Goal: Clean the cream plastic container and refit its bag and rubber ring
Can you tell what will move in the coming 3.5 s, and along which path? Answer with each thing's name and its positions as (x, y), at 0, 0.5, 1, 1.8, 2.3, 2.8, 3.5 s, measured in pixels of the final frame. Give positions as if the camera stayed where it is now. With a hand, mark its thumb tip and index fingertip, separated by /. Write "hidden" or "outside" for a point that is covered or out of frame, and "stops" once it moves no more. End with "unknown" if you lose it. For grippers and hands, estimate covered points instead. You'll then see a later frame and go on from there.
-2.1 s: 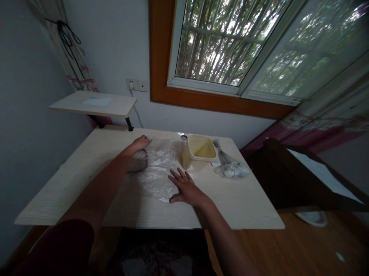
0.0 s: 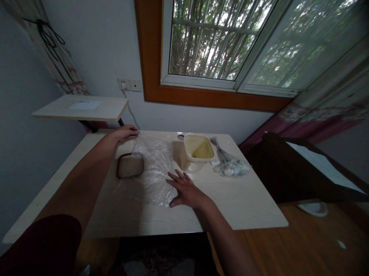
left hand: (140, 134)/(138, 132) (142, 136)/(138, 134) (143, 134)/(139, 126) (140, 128)/(138, 124) (139, 147)/(135, 141) (129, 148)/(129, 140) unknown

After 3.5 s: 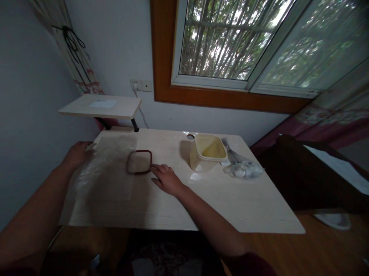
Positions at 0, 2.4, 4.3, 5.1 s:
empty clear plastic bag: hidden (118, 169) hidden (97, 170)
red square rubber ring: (139, 162) (161, 158) stops
right hand: (153, 181)/(149, 168) (129, 196)/(125, 185) (156, 188)/(147, 183) (169, 176)/(164, 165)

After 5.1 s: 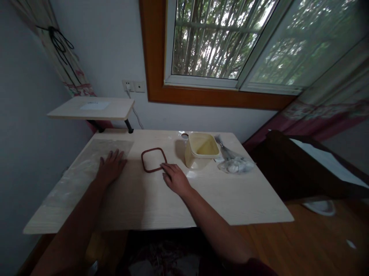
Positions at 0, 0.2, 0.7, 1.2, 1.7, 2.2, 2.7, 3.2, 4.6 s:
red square rubber ring: (154, 160) (151, 159) (151, 160) (143, 155) stops
knotted plastic bag of white scraps: (235, 162) (235, 162) (235, 162) (234, 161) (244, 178) (192, 197) (179, 189) (178, 185) (177, 186)
left hand: (125, 161)/(123, 152) (126, 160)/(124, 152) (156, 171)/(158, 163) (149, 165)/(152, 160) (147, 163)/(149, 160) (143, 165)/(146, 157) (158, 171)/(159, 168) (155, 162)/(147, 153) (165, 160)/(167, 158)
right hand: (165, 175)/(160, 165) (169, 177)/(162, 169) (224, 175)/(217, 170) (230, 156)/(231, 154) (250, 171)/(247, 166) (187, 183)/(182, 181) (170, 176)/(162, 167) (165, 166)/(163, 164) (168, 160)/(167, 163)

